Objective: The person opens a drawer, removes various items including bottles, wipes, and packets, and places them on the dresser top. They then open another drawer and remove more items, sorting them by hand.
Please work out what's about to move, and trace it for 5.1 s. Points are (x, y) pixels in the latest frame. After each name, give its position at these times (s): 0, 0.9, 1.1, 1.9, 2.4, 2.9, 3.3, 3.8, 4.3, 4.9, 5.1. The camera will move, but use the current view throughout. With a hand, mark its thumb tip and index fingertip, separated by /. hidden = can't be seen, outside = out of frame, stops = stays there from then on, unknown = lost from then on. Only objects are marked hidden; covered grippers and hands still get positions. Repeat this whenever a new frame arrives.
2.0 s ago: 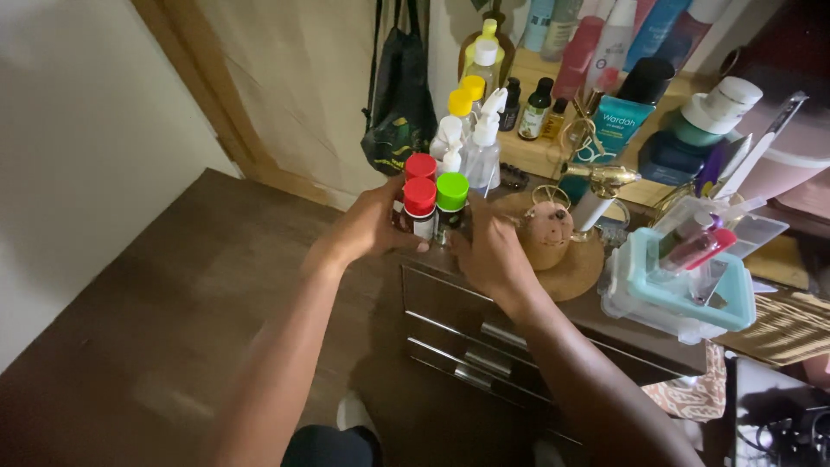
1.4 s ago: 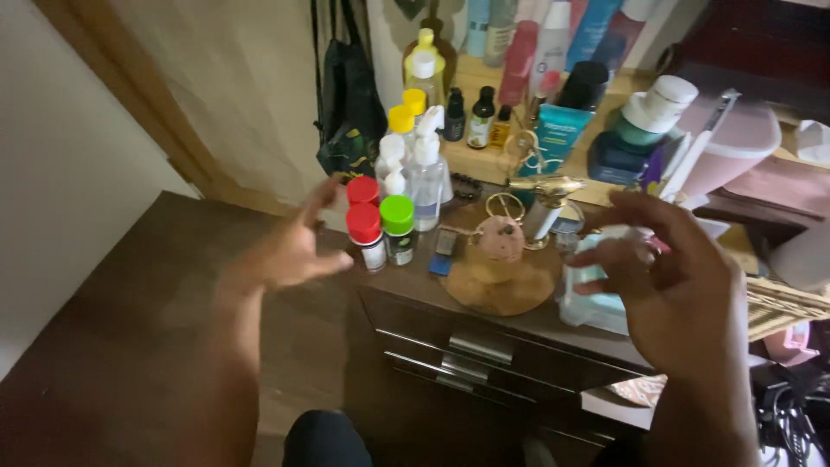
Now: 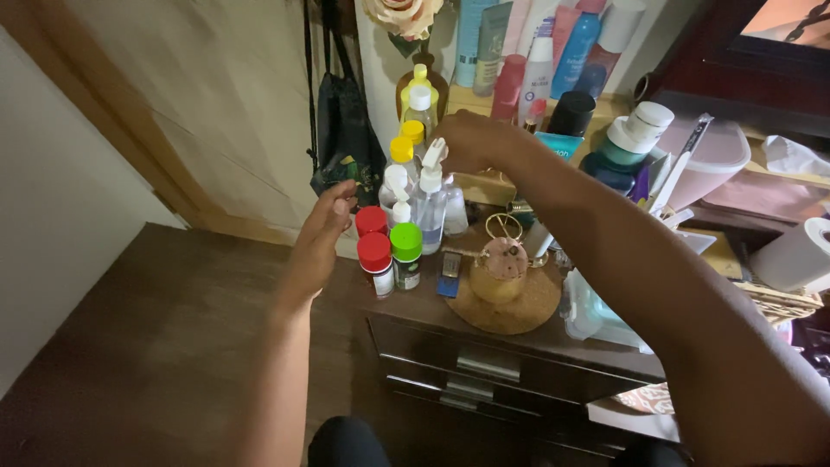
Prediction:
small clear bottle with white cap: (454, 208) (466, 167) (492, 124) (578, 399) (566, 315) (583, 313) (579, 228) (462, 179) (446, 210) stops
left hand: (343, 201)/(354, 181) (329, 210)/(350, 189) (305, 197)/(315, 173) (566, 436)/(551, 359) (520, 314)/(546, 299) (546, 319)/(574, 278) (480, 289)/(483, 257) (363, 269)/(364, 249) (355, 249)/(358, 237) (376, 249)/(376, 236) (390, 254)/(393, 240)
right hand: (443, 176)/(441, 166) (478, 134)/(476, 136) (503, 72)/(509, 84) (605, 415)/(628, 375) (599, 287)/(592, 277) (601, 250)/(591, 259) (626, 189)/(625, 178) (473, 155)/(470, 135) (444, 194)/(451, 179) (455, 176)/(453, 157) (504, 137)/(501, 124)

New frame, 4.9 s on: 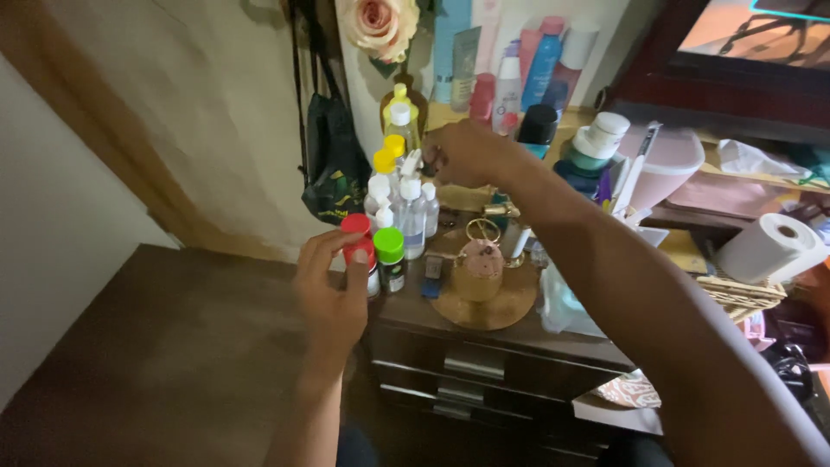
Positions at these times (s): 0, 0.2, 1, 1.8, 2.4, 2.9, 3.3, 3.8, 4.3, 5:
black spray can: (534, 135) (530, 135) (518, 136) (575, 49) (563, 68) (557, 96) (545, 133) (539, 154) stops
left hand: (365, 246)/(366, 234) (377, 249)/(380, 236) (417, 254)/(417, 239) (409, 258)/(411, 242) (407, 256)/(410, 241) (412, 258)/(414, 244) (410, 262)/(412, 249) stops
right hand: (442, 181)/(439, 163) (482, 143)/(480, 131) (541, 134)/(510, 108) (598, 31)/outside (581, 38)/outside (576, 71)/(567, 32) (560, 117)/(542, 87) (554, 138)/(535, 112) (555, 136)/(538, 110) (541, 193)/(525, 181)

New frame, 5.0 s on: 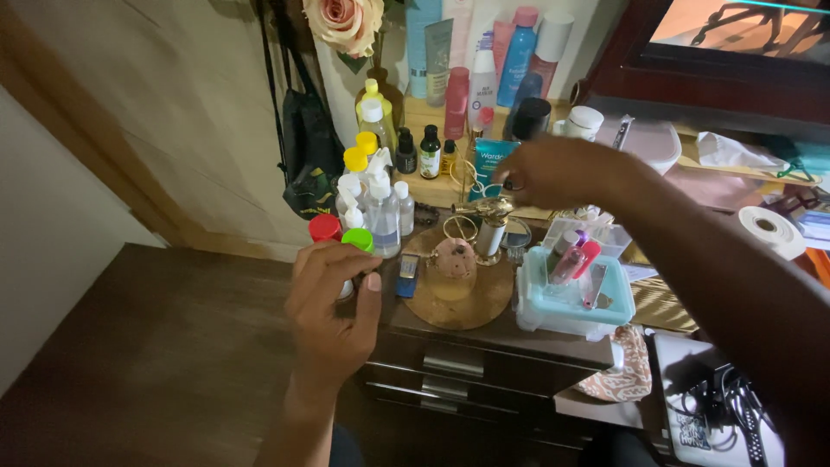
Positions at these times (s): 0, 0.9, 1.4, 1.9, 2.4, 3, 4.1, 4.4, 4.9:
dark wooden drawer with silver handle: (454, 362) (454, 362) (454, 362) (454, 362) (454, 362) (461, 371) (450, 403) (456, 386) (456, 386)
left hand: (375, 277)/(378, 263) (458, 378)/(460, 364) (511, 435)/(510, 424) (482, 420)/(484, 410) (503, 418)/(509, 412) (461, 375)/(464, 385) (445, 393)/(445, 405) (434, 377)/(425, 381) (442, 372)/(441, 376)
right hand: (515, 196)/(500, 183) (651, 222)/(641, 189) (748, 307)/(731, 289) (811, 332)/(795, 332) (765, 331)/(753, 335) (694, 378)/(684, 371) outside (533, 464)/(526, 454) (509, 408)/(510, 396)

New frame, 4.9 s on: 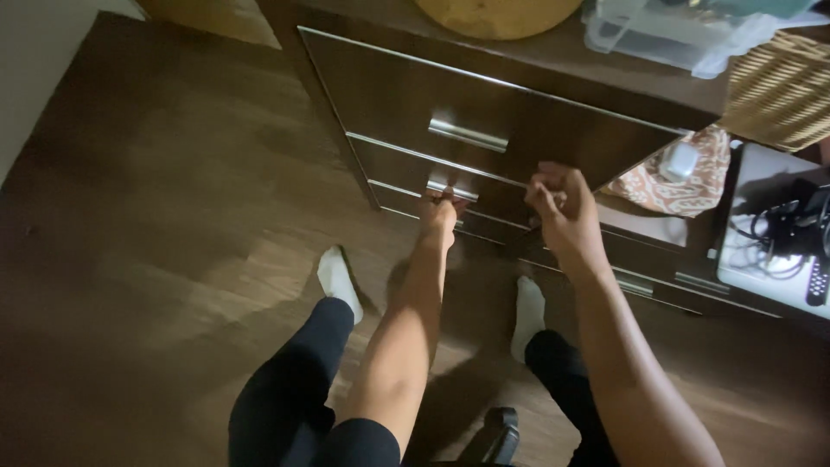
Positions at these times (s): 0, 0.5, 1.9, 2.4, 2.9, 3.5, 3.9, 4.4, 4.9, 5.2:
dark wooden drawer with silver handle: (468, 135) (468, 135) (469, 154) (469, 140) (469, 129) (461, 154) (470, 150) (470, 131) (469, 141) (466, 140)
dark wooden drawer with silver handle: (453, 191) (437, 250) (432, 285) (427, 291) (420, 311) (423, 317) (425, 310) (420, 317) (411, 335) (407, 344)
white translucent plastic bag with pink patch: hidden (507, 257) (507, 257) (492, 279) (494, 313) (496, 329) (473, 302) (457, 300) (456, 332) (450, 340)
left hand: (452, 186)/(450, 194) (434, 252)/(434, 251) (507, 250)/(485, 210) (504, 259)/(473, 221) (494, 278)/(464, 240) (459, 225)/(430, 194) (475, 230)/(429, 180) (468, 239)/(425, 197) (457, 255)/(417, 216) (453, 264)/(411, 227)
right hand: (535, 186)/(539, 175) (556, 174)/(555, 172) (555, 208)/(571, 201) (561, 178)/(572, 181) (568, 162)/(576, 169) (528, 226)/(540, 222) (512, 198)/(525, 183) (512, 150)/(532, 127) (524, 138)/(530, 130) (514, 135)/(532, 126)

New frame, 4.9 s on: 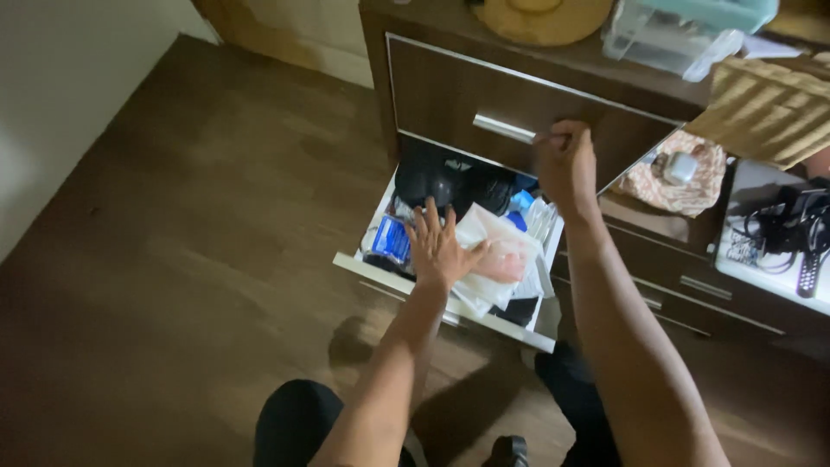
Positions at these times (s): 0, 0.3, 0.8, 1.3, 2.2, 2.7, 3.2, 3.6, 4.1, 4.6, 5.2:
dark wooden drawer with silver handle: (506, 128) (505, 126) (497, 121) (530, 150) stops
dark wooden drawer with silver handle: (437, 313) (433, 320) (421, 347) (440, 367) stops
white translucent plastic bag with pink patch: (494, 262) (489, 267) (477, 293) (475, 308) (494, 287) (438, 276) (278, 225) (310, 247) (320, 228) (304, 228) (362, 221)
light blue packet with blue stripes: (545, 242) (545, 242) (545, 242) (545, 242) (545, 242) (545, 242) (498, 305) (409, 356) (312, 321) (298, 297) (371, 281)
blue and yellow toothbrush package: (438, 329) (438, 329) (438, 329) (438, 329) (438, 329) (438, 329) (438, 329) (438, 329) (438, 329) (452, 312) (501, 267)
left hand: (483, 244)/(449, 207) (479, 252)/(443, 218) (467, 271)/(427, 239) (445, 268)/(439, 260) (463, 286)/(451, 245) (400, 250)/(407, 239) (255, 255)/(261, 246) (284, 271)/(288, 252) (336, 280)/(311, 259) (314, 257)/(286, 239) (371, 246)/(343, 229)
right hand: (549, 135)/(555, 129) (541, 135)/(556, 129) (529, 135)/(542, 124) (486, 290)/(502, 254) (547, 255)/(562, 229) (522, 262)/(542, 248) (532, 276)/(540, 269) (464, 251)/(463, 242) (445, 268)/(437, 257) (459, 296)/(451, 287) (573, 231)/(559, 237)

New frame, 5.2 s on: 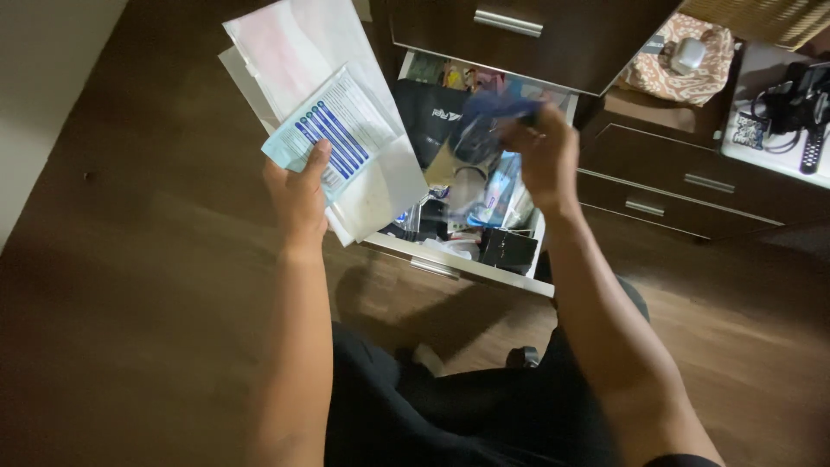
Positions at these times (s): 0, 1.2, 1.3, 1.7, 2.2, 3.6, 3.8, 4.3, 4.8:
white translucent plastic bag with pink patch: (324, 110) (408, 121) stops
light blue packet with blue stripes: (332, 137) (431, 161) stops
blue and yellow toothbrush package: (469, 145) (581, 134) (576, 141) (546, 159) (522, 147) (483, 182) (419, 155) (397, 175) (415, 165)
slim clear packet with green item: (521, 205) (521, 205) (521, 205) (521, 205) (521, 205) (521, 205) (521, 205) (516, 185) (536, 161)
left hand: (338, 139)/(309, 127) (515, 163)/(506, 136) (521, 171)/(510, 140) (485, 167)/(483, 155) (436, 165)/(442, 158) (488, 151)/(463, 173) (423, 121)/(406, 152) (405, 146)/(390, 171) (419, 140)/(407, 162)
right hand: (538, 103)/(525, 112) (635, 136)/(635, 132) (624, 143)/(624, 137) (609, 137)/(625, 119) (598, 120)/(601, 102) (502, 131)/(518, 112) (529, 129)/(534, 115) (521, 176)/(525, 141) (552, 121)/(549, 123)

